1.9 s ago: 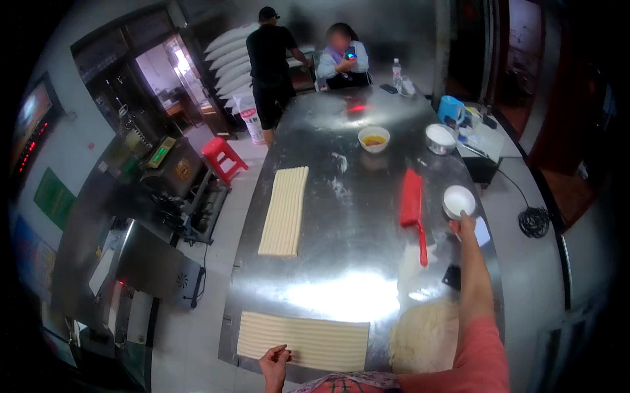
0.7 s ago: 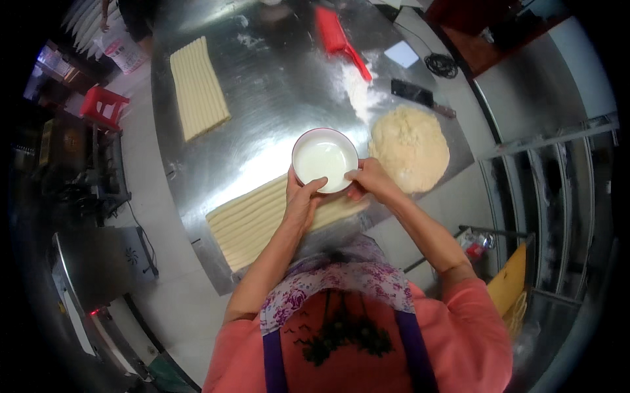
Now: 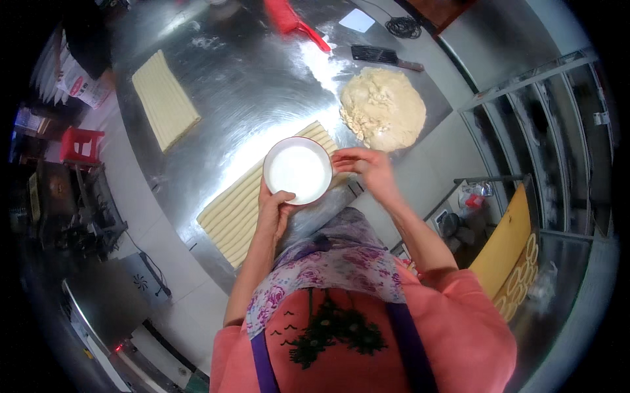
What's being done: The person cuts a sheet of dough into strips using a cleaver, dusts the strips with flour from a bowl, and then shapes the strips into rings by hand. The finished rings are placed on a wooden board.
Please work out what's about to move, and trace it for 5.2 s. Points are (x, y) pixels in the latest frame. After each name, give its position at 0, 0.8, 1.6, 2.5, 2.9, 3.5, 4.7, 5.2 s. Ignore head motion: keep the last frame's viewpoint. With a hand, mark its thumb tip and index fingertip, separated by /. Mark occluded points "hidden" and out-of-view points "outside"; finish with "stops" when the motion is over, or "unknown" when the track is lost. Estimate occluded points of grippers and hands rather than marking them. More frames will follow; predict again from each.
white bowl with red rim: (297, 171) (272, 172) (310, 169) (274, 176) (295, 168) (299, 175) (316, 169) (296, 185)
left hand: (292, 195)/(278, 165) (269, 196)/(255, 174) (304, 193)/(289, 163) (274, 202)/(256, 177) (292, 191)/(275, 165) (294, 198)/(277, 172) (310, 195)/(295, 166) (295, 209)/(274, 186)
right hand: (352, 166)/(335, 154) (332, 145)/(324, 123) (339, 166)/(324, 155) (331, 162)/(331, 140) (317, 179)/(306, 161) (357, 181)/(348, 161) (322, 191)/(316, 185) (342, 172)/(339, 148)

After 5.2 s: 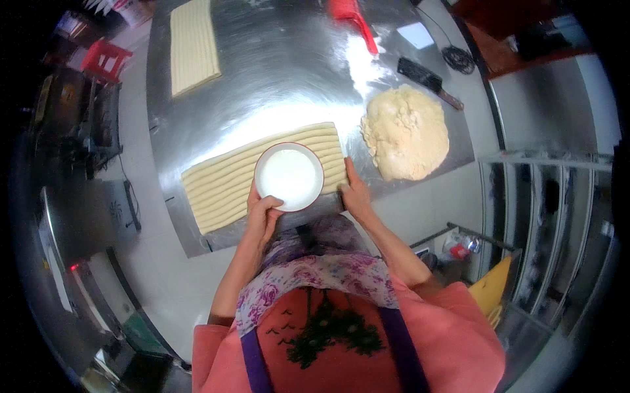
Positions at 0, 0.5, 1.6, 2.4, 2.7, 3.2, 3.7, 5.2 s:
white bowl with red rim: (288, 177) (250, 191) (187, 271) (185, 263) (184, 253) (185, 263) (186, 268) (186, 269)
left hand: (279, 202)/(268, 169) (248, 219)/(232, 188) (196, 290)/(184, 275) (195, 281)/(184, 268) (194, 272)/(183, 259) (194, 280)/(185, 268) (196, 284)/(187, 272) (195, 286)/(185, 274)
right hand: (341, 180)/(347, 154) (330, 154)/(336, 134) (208, 202)/(204, 205) (177, 234)/(171, 243) (186, 245)/(182, 250) (199, 186)/(197, 190) (205, 201)/(204, 205) (204, 201)/(200, 204)

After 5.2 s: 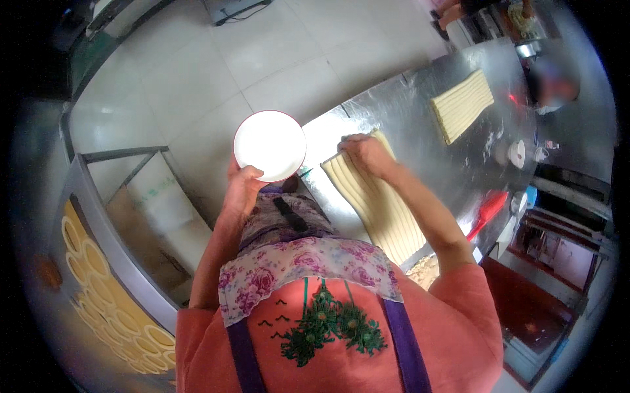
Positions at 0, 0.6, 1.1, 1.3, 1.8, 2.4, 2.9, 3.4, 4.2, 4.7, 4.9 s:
white bowl with red rim: (270, 146) (244, 93) (278, 44) (317, 27) (398, 31) (439, 50) (467, 74) (470, 106) (471, 106) stops
left hand: (258, 170)/(252, 140) (221, 107)/(235, 85) (253, 45)/(273, 34) (294, 22)/(313, 18) (383, 17)/(396, 26) (433, 32)/(440, 49) (467, 57)/(467, 72) (475, 89)/(471, 111) (478, 91)/(472, 111) stops
right hand: (350, 153)/(342, 147) (343, 172)/(338, 162) (366, 145)/(365, 141) (359, 86)/(366, 66) (405, 30)/(408, 25) (426, 104)/(424, 131) (440, 126)/(435, 149) (470, 100)/(471, 115) (424, 99)/(424, 123) (436, 129)/(435, 152) (433, 110)/(425, 129)

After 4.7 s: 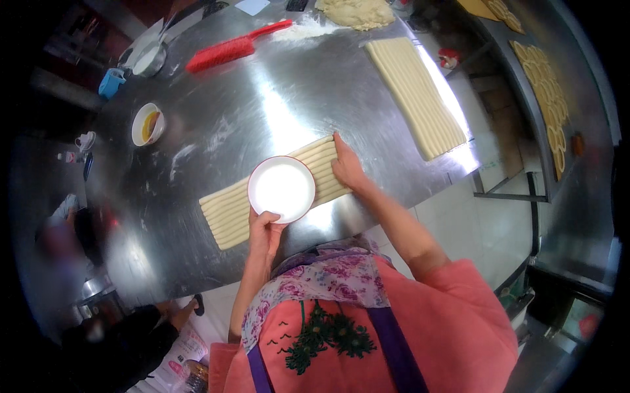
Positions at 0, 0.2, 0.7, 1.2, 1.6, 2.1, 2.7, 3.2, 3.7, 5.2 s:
white bowl with red rim: (282, 190) (284, 186) (304, 185) (285, 193) (276, 198) (263, 214) (220, 248) (213, 270) (210, 266) (217, 266)
left hand: (274, 215)/(267, 187) (277, 212)/(270, 182) (293, 210)/(289, 179) (279, 216)/(271, 189) (271, 224)/(264, 199) (259, 241)/(247, 212) (227, 268)/(211, 251) (222, 286)/(212, 273) (219, 283)/(208, 270) (228, 283)/(214, 271)
right hand: (334, 158)/(339, 131) (343, 181)/(352, 159) (307, 202)/(296, 191) (338, 169)/(347, 146) (341, 179)/(349, 156) (301, 210)/(291, 190) (210, 193)/(208, 198) (246, 226)/(241, 231) (233, 210)/(229, 214) (241, 219)/(238, 225)

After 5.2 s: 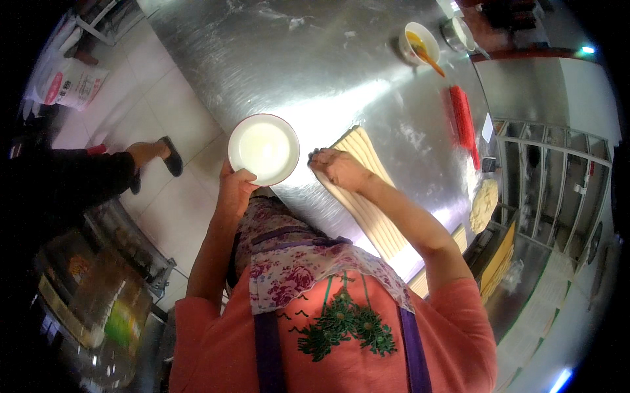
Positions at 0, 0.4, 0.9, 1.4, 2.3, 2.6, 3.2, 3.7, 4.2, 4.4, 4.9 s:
white bowl with red rim: (264, 149) (263, 153) (261, 153) (271, 152) (277, 153) (311, 160) (446, 150) (462, 94) (443, 58) (448, 62) (448, 62)
left hand: (251, 175)/(248, 142) (252, 176)/(249, 143) (250, 177)/(246, 143) (256, 175)/(253, 142) (250, 176)/(243, 143) (258, 174)/(256, 139) (366, 140)/(369, 115) (418, 91)/(418, 75) (409, 56)/(411, 44) (413, 61)/(404, 51) (427, 198)/(426, 181)
right hand: (328, 166)/(316, 160) (351, 140)/(339, 135) (337, 155)/(327, 150) (299, 162)/(285, 155) (309, 177)/(306, 172) (333, 139)/(332, 138) (392, 189)/(397, 170) (395, 259)/(404, 242) (356, 298)/(365, 289) (340, 315)/(345, 313) (341, 370)/(340, 373)

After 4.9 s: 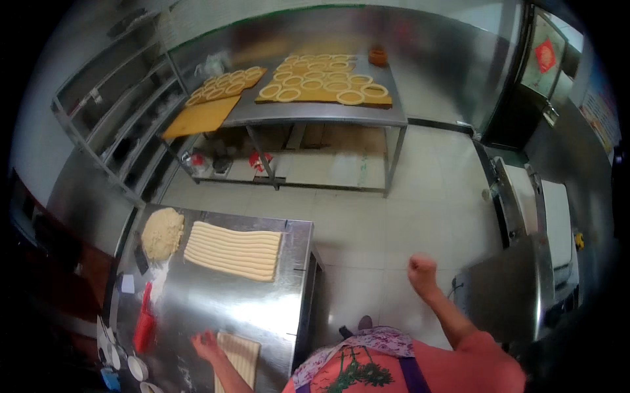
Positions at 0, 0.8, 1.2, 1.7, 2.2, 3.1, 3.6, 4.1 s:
empty wooden board: (202, 117) (202, 117) (202, 117) (202, 117) (209, 116) (219, 126) (222, 140) (218, 144)
left hand: (197, 335)/(192, 334) (303, 188)/(290, 182) (285, 180)/(270, 180) (259, 190)/(247, 196) (228, 184)/(221, 193) (209, 137)/(213, 139) (211, 149)/(214, 151) (206, 151)/(210, 153)
right hand: (413, 263)/(416, 266) (456, 210)/(461, 198) (371, 153)/(372, 153) (266, 132)/(265, 136) (223, 127)/(226, 132) (236, 137)/(236, 138) (311, 120)/(309, 122) (338, 108)/(336, 110)

